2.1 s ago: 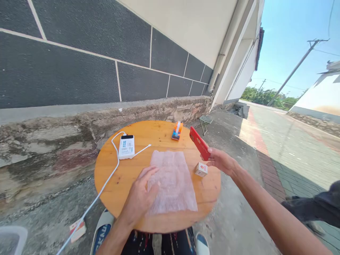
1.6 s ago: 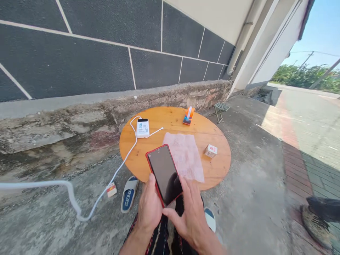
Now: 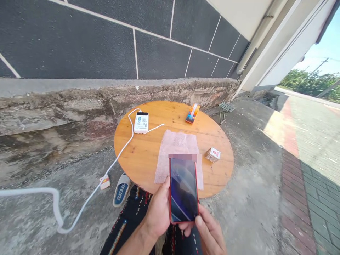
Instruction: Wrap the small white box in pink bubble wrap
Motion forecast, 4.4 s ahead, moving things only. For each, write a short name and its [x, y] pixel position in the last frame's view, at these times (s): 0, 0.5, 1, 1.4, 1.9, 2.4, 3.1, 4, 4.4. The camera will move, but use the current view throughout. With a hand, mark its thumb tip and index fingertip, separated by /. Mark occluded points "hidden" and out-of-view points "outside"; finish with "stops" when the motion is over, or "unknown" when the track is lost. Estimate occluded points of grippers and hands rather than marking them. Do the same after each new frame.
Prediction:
smartphone in red case: [184, 189] [207, 190] [200, 189] [213, 182] [222, 131] [204, 125] stops
small white box with red logo: [213, 154] [213, 154] [213, 154] [213, 154] [213, 154] [213, 154] [214, 156] [180, 155] [180, 155]
left hand: [173, 176]/[192, 179] [193, 175]/[215, 188] [187, 174]/[203, 177] [195, 169]/[212, 173] [168, 168]/[171, 161] [166, 168]/[170, 162] [162, 168]/[169, 162] stops
right hand: [200, 217]/[188, 204] [223, 218]/[205, 207] [218, 217]/[210, 197] [230, 206]/[213, 203] [231, 141]/[229, 141] [210, 132]/[211, 133] [213, 159]/[213, 147] [183, 161]/[179, 148] [188, 177]/[184, 168]

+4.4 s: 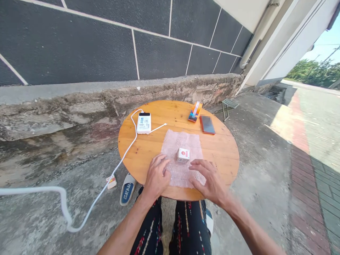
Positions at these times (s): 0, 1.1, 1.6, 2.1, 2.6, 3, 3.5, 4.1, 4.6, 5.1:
pink bubble wrap sheet: [182, 159] [183, 148] [183, 147] [184, 146] [184, 146] [183, 145] [181, 147] [184, 148] [182, 148] [180, 149]
left hand: [164, 170]/[172, 162] [174, 150]/[173, 153] [180, 150]/[177, 152] [179, 150]/[177, 152] [179, 150]/[176, 153] [180, 150]/[177, 151] [164, 155]/[160, 156] [167, 154]/[164, 148] [169, 153]/[167, 156] [165, 153]/[160, 149]
right hand: [191, 177]/[188, 168] [193, 149]/[194, 152] [192, 150]/[193, 152] [192, 149]/[195, 153] [200, 151]/[197, 148] [187, 157]/[182, 157] [186, 156]/[182, 158] [187, 157]/[184, 159] [186, 157]/[183, 158] [182, 160]/[180, 160]

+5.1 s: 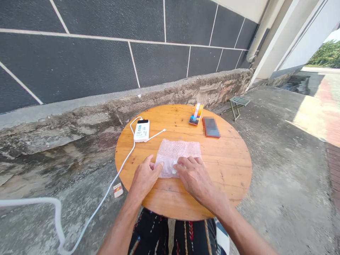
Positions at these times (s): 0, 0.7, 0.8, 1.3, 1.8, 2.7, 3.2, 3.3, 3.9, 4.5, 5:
pink bubble wrap sheet: [177, 157] [177, 158] [176, 158] [180, 157] [182, 160] [184, 164] [182, 164] [181, 164] [181, 164] [178, 161] [174, 159]
left hand: [161, 163]/[156, 158] [162, 166]/[162, 168] [162, 166]/[162, 168] [170, 168]/[171, 171] [169, 178]/[177, 171] [174, 173]/[178, 179] [172, 174]/[175, 180] [172, 174]/[174, 181] [169, 174]/[173, 182] [172, 176]/[179, 181] [170, 175]/[176, 178]
right hand: [180, 171]/[177, 171] [179, 172]/[177, 172] [178, 172]/[176, 173] [175, 172]/[173, 169] [182, 176]/[176, 160] [204, 171]/[203, 163] [193, 175]/[195, 178] [192, 174]/[197, 174] [190, 173]/[199, 165] [185, 166]/[194, 155] [177, 166]/[183, 153]

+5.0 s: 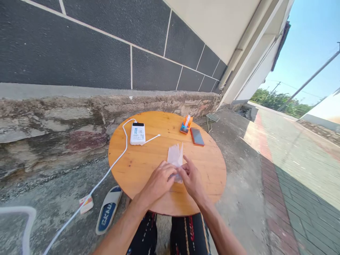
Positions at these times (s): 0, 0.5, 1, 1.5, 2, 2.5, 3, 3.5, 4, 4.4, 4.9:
pink bubble wrap sheet: [176, 161] [175, 160] [175, 160] [176, 163] [176, 165] [176, 161] [177, 161] [178, 161] [179, 173] stops
left hand: [173, 175]/[178, 177] [173, 176]/[178, 178] [176, 170]/[177, 171] [173, 172]/[178, 166] [173, 172]/[180, 163] [174, 171]/[180, 169] [174, 172]/[180, 167] [174, 172]/[180, 168] [177, 199]/[185, 183] [176, 190]/[184, 182] [176, 183]/[183, 183]
right hand: [179, 167]/[181, 156] [181, 177]/[178, 162] [180, 179]/[178, 159] [185, 156]/[178, 156] [178, 156]/[174, 160] [188, 158]/[181, 158] [185, 169]/[178, 165] [179, 179]/[178, 166] [184, 191]/[179, 176] [184, 189]/[179, 177] [182, 193]/[179, 177]

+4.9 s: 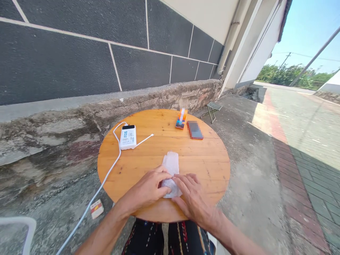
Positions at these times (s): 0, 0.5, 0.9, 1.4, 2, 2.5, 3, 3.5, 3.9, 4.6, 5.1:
small white box with red logo: [171, 188] [168, 190] [168, 190] [168, 187] [169, 178] [169, 181] [170, 182] [169, 178] [171, 174] [171, 174] [168, 180]
left hand: [167, 188]/[175, 186] [162, 178]/[167, 173] [167, 168]/[162, 174] [162, 172]/[160, 175] [168, 187]/[169, 165] [167, 189]/[172, 174] [166, 190]/[171, 176] [168, 185]/[173, 171] [170, 166]/[173, 169] [166, 166]/[167, 170] [165, 185]/[169, 179]
right hand: [176, 197]/[171, 180] [175, 198]/[170, 186] [176, 198]/[170, 187] [176, 195]/[172, 186] [173, 187]/[171, 179] [177, 168]/[173, 166] [176, 168]/[174, 173] [175, 167]/[172, 169] [172, 169]/[169, 166] [171, 182]/[169, 167] [176, 179]/[173, 166]

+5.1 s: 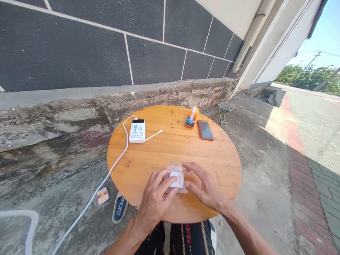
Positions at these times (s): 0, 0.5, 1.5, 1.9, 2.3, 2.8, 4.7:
right hand: [185, 180]/[182, 166] [184, 164]/[179, 165] [179, 165]/[177, 164] [175, 161]/[174, 153] [177, 163]/[175, 158] [181, 171]/[173, 167] unknown

